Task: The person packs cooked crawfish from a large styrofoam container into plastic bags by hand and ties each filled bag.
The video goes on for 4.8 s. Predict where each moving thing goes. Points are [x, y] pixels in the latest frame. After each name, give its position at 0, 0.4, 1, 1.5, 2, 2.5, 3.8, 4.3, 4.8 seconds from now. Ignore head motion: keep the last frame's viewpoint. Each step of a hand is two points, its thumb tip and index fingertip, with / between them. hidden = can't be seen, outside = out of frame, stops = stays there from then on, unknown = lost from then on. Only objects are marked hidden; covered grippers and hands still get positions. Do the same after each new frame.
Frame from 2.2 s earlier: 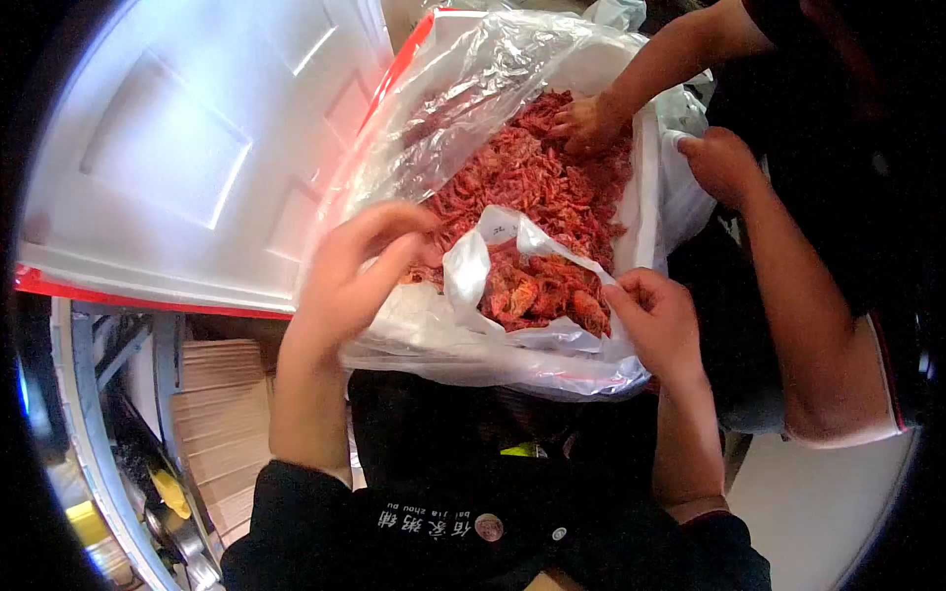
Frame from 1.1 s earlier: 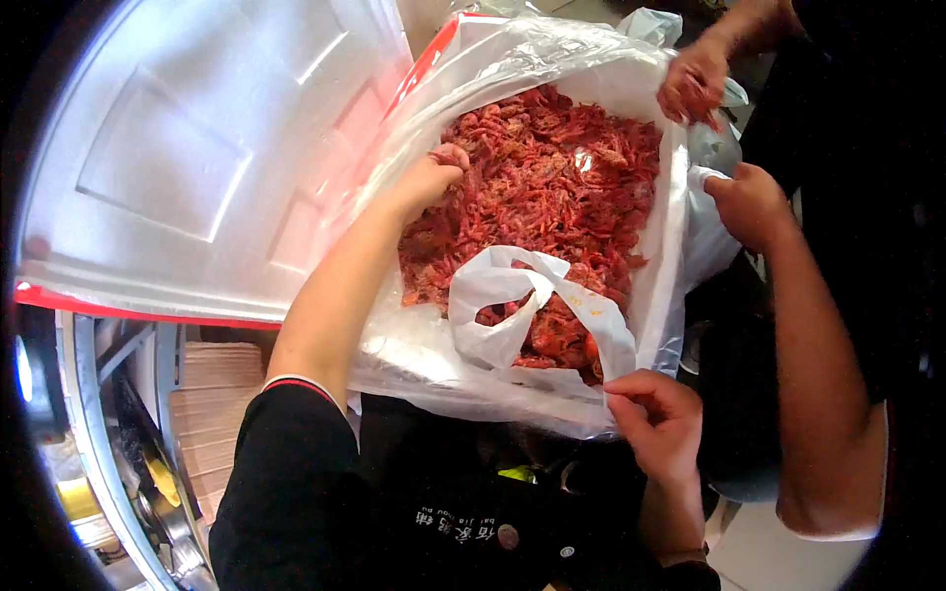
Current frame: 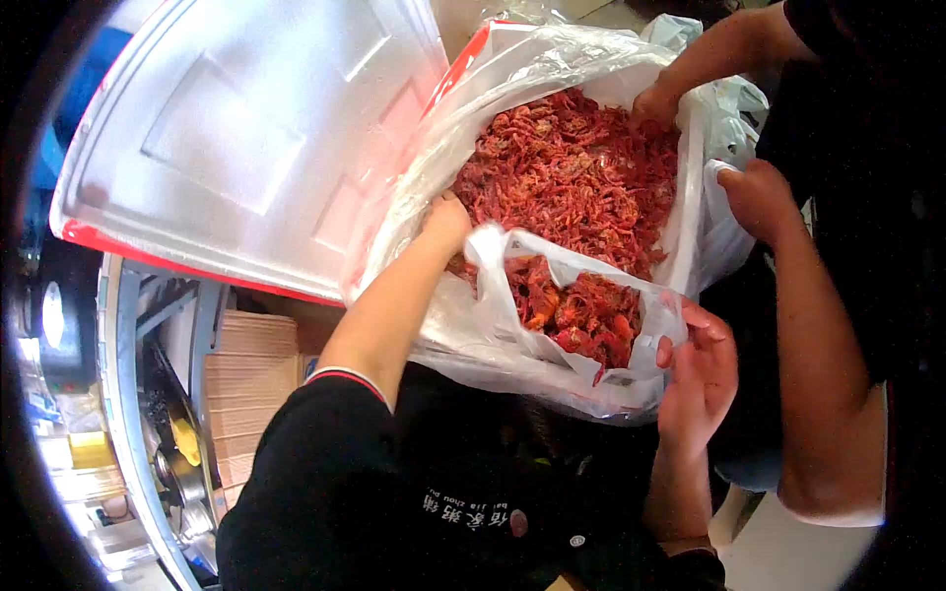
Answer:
white plastic bag of crawfish: [569, 310] [570, 298] [575, 292] [577, 288] [579, 296] [592, 311] [591, 295] [585, 308] [590, 281]
handful of red crawfish: hidden hidden hidden [483, 185] [456, 149] [625, 327] hidden hidden hidden
left hand: [465, 222]/[441, 198] [461, 187]/[460, 180] [467, 177]/[474, 163] [472, 189]/[479, 181] [463, 153]/[471, 140] [606, 340]/[622, 329] [535, 169]/[526, 155] [559, 205]/[564, 200] [536, 127]/[520, 127]
right hand: [679, 346]/[691, 310] [678, 343]/[682, 315] [665, 344]/[667, 322] [649, 343]/[650, 325] [668, 336]/[670, 313] [709, 333]/[706, 304] [706, 317]/[699, 292] [717, 346]/[706, 318] [715, 324]/[696, 301]

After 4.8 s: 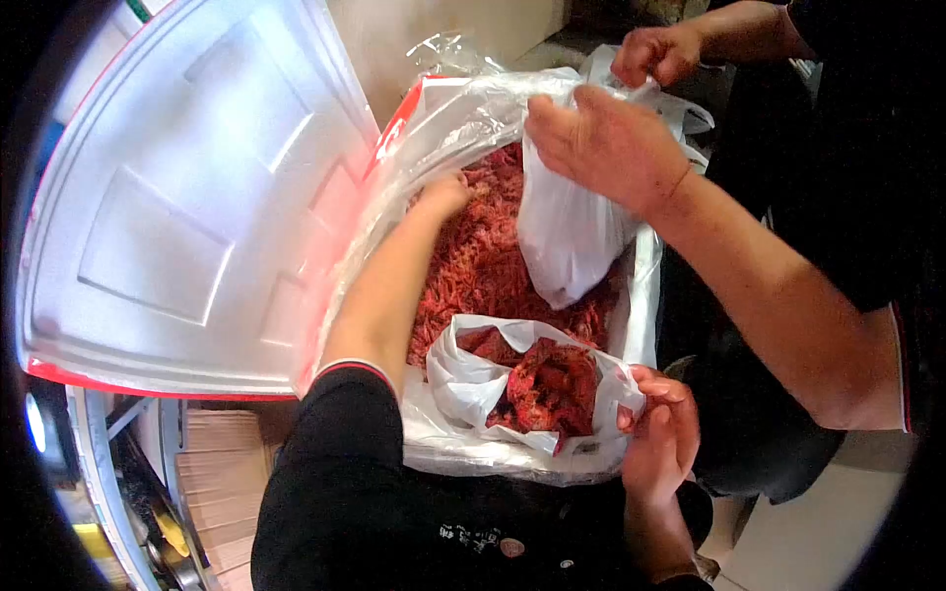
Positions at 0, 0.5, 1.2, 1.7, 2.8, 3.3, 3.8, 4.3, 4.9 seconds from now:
white plastic bag of crawfish: [532, 384] [526, 390] [536, 383] [546, 414] [533, 418] [514, 390] [501, 382] [487, 417] [500, 377]
left hand: [475, 189]/[458, 191] [477, 194]/[483, 185] [501, 205]/[490, 194] [541, 374]/[544, 349] [525, 425]/[547, 404] [460, 402]/[445, 391] [439, 358]/[411, 367] [501, 376]/[527, 341] [460, 365]/[449, 373]
right hand: [666, 413]/[646, 388] [650, 422]/[629, 402] [644, 405]/[625, 392] [661, 408]/[656, 379] [561, 415]/[595, 340] [571, 386]/[581, 381] [582, 341]/[599, 360] [514, 375]/[496, 366] [559, 355]/[588, 353]

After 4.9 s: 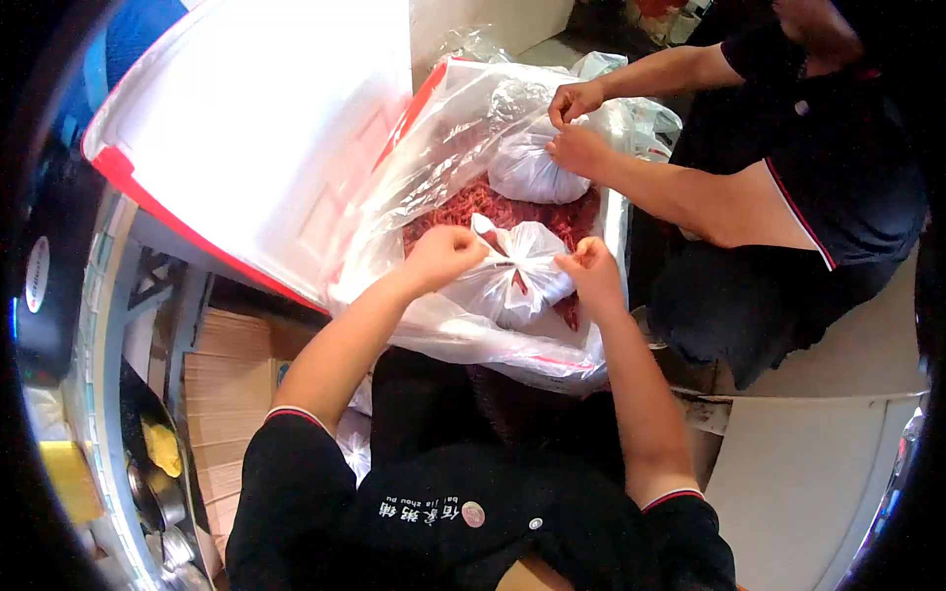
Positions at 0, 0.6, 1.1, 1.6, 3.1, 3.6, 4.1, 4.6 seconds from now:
white plastic bag of crawfish: [510, 275] [434, 349] [329, 415] [351, 398] [346, 361] stops
left hand: [484, 255]/[473, 265] [398, 261]/[397, 240] [324, 376]/[330, 377] [317, 374]/[326, 380] [356, 395]/[354, 382] [587, 427]/[597, 413] [612, 427]/[608, 421] [416, 244]/[411, 265]
right hand: [556, 258]/[577, 258] [470, 293]/[427, 198] [537, 397]/[521, 377] [606, 386]/[595, 378] [575, 386]/[569, 382] [596, 429]/[600, 420] [593, 413]/[607, 398] [541, 408]/[552, 407]

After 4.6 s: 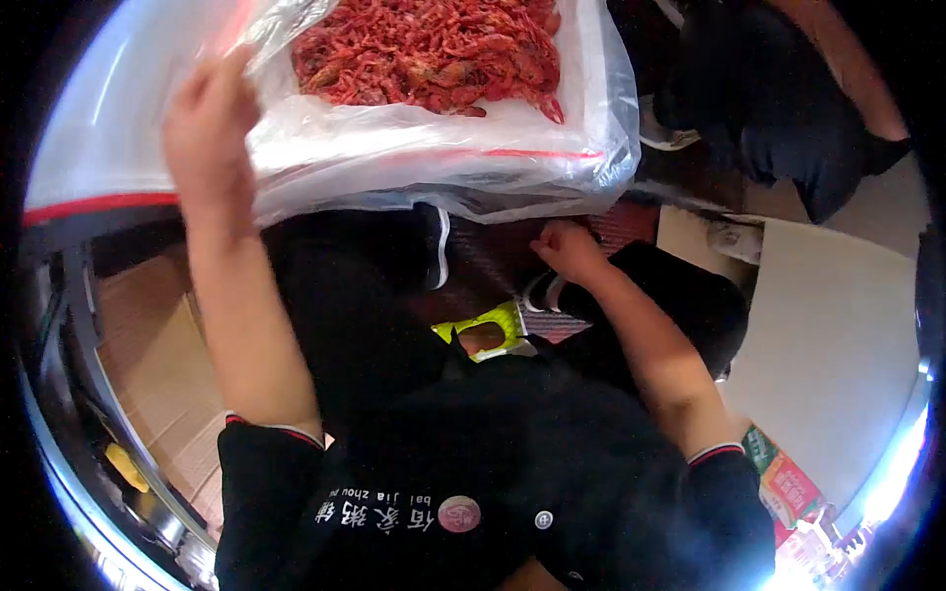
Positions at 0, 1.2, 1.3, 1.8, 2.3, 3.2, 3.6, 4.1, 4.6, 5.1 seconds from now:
white plastic bag with orange print: hidden outside outside [479, 60] [477, 79] [511, 71] [516, 55] [487, 121] [393, 96] [428, 113]
large clear plastic liner: [436, 103] [436, 103] [436, 103] [436, 103] [436, 103] [436, 103] [436, 103] [436, 103] [396, 20] outside
left hand: [238, 48]/[237, 78] [325, 71]/[295, 94] [339, 71]/[314, 90] [529, 121]/[513, 74] [497, 169]/[500, 125] [322, 98]/[341, 57] outside [342, 90]/[343, 93] [249, 122]/[176, 117] [234, 42]/[232, 53]
right hand: [536, 244]/[550, 241] [532, 160]/[516, 149] [533, 119]/[510, 110] [577, 260]/[579, 260] [516, 34]/[508, 1] outside [680, 24]/outside [671, 100]/[667, 60] [678, 26]/outside [795, 220]/[788, 165]

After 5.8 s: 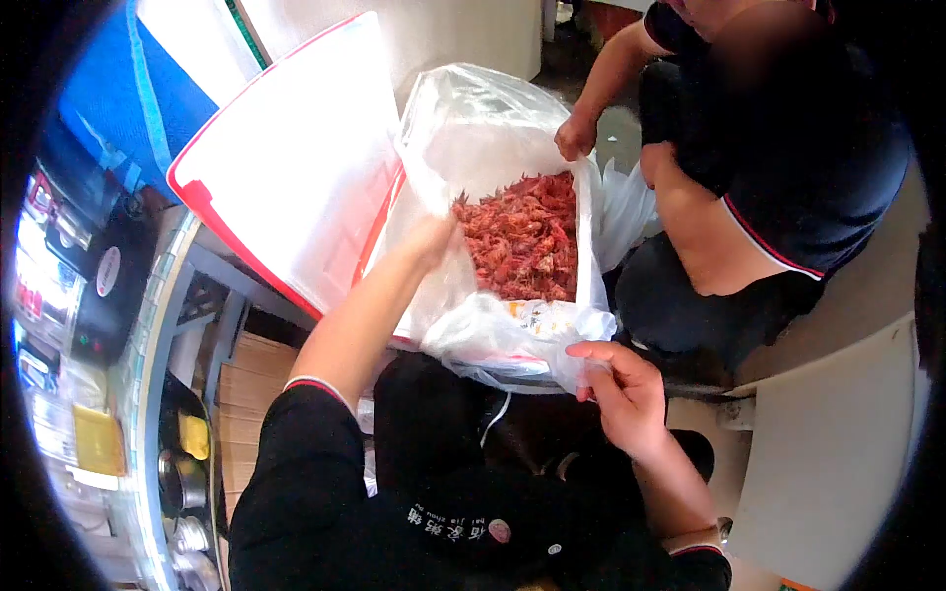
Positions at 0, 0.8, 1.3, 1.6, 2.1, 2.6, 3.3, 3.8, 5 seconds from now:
white plastic bag with orange print: [517, 332] [502, 324] [465, 285] [447, 302] [451, 303] [438, 289] [411, 283] [382, 288] [390, 271]
large clear plastic liner: [495, 222] [486, 231] [492, 264] stops
left hand: [453, 213]/[459, 220] [348, 245]/[341, 225] [386, 254]/[395, 249] [369, 279]/[371, 274] [397, 310]/[383, 298] [403, 274]/[389, 239] [374, 272]/[366, 244] [360, 287]/[356, 255] [333, 292]/[336, 266]
right hand: [592, 369]/[572, 353] [560, 361]/[541, 344] [561, 258]/[536, 255] [511, 297]/[501, 282] [511, 296]/[508, 279] [539, 256]/[532, 234] [536, 248]/[536, 244] [517, 236]/[513, 221] [491, 255]/[494, 246]

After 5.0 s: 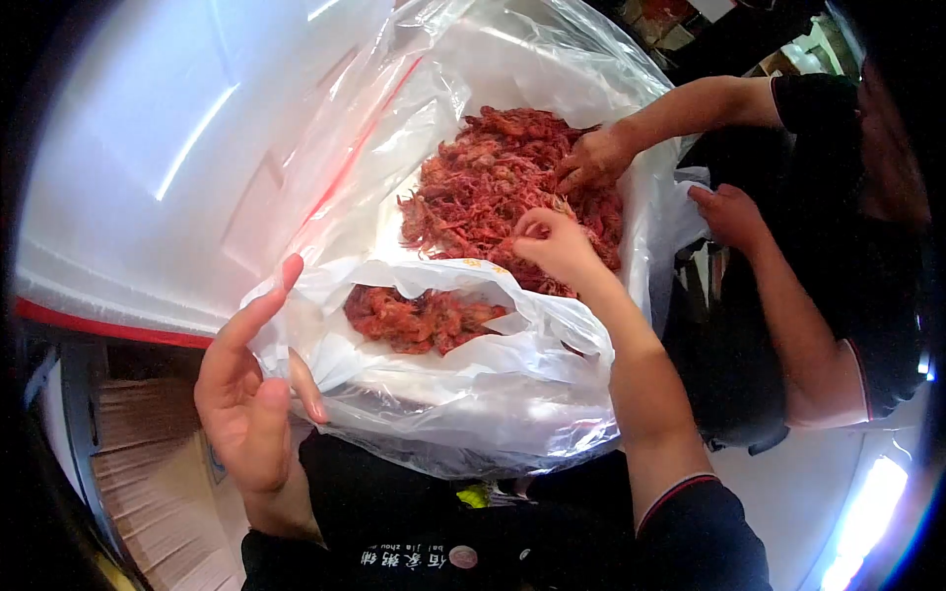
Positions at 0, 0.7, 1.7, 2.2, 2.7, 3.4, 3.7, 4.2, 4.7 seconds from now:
white plastic bag with orange print: [429, 325] [460, 319] [469, 331] [458, 344] [442, 335] [482, 327] stops
handful of red crawfish: hidden hidden hidden hidden hidden [561, 298] [611, 314] [647, 292] hidden
left hand: [277, 377]/[271, 282] [219, 366]/[239, 292] [228, 358]/[253, 289] [247, 367]/[271, 294] [265, 409]/[257, 277] [263, 381]/[270, 279] [274, 384]/[287, 285] [252, 385]/[265, 284] [256, 387]/[277, 287]
right hand: [517, 250]/[519, 236] [604, 229]/[593, 223] [584, 319]/[587, 300] [618, 323]/[611, 314] [449, 335]/[444, 296] [565, 313]/[566, 282] [604, 311]/[610, 291] [648, 278]/[640, 264] [558, 326]/[562, 311]

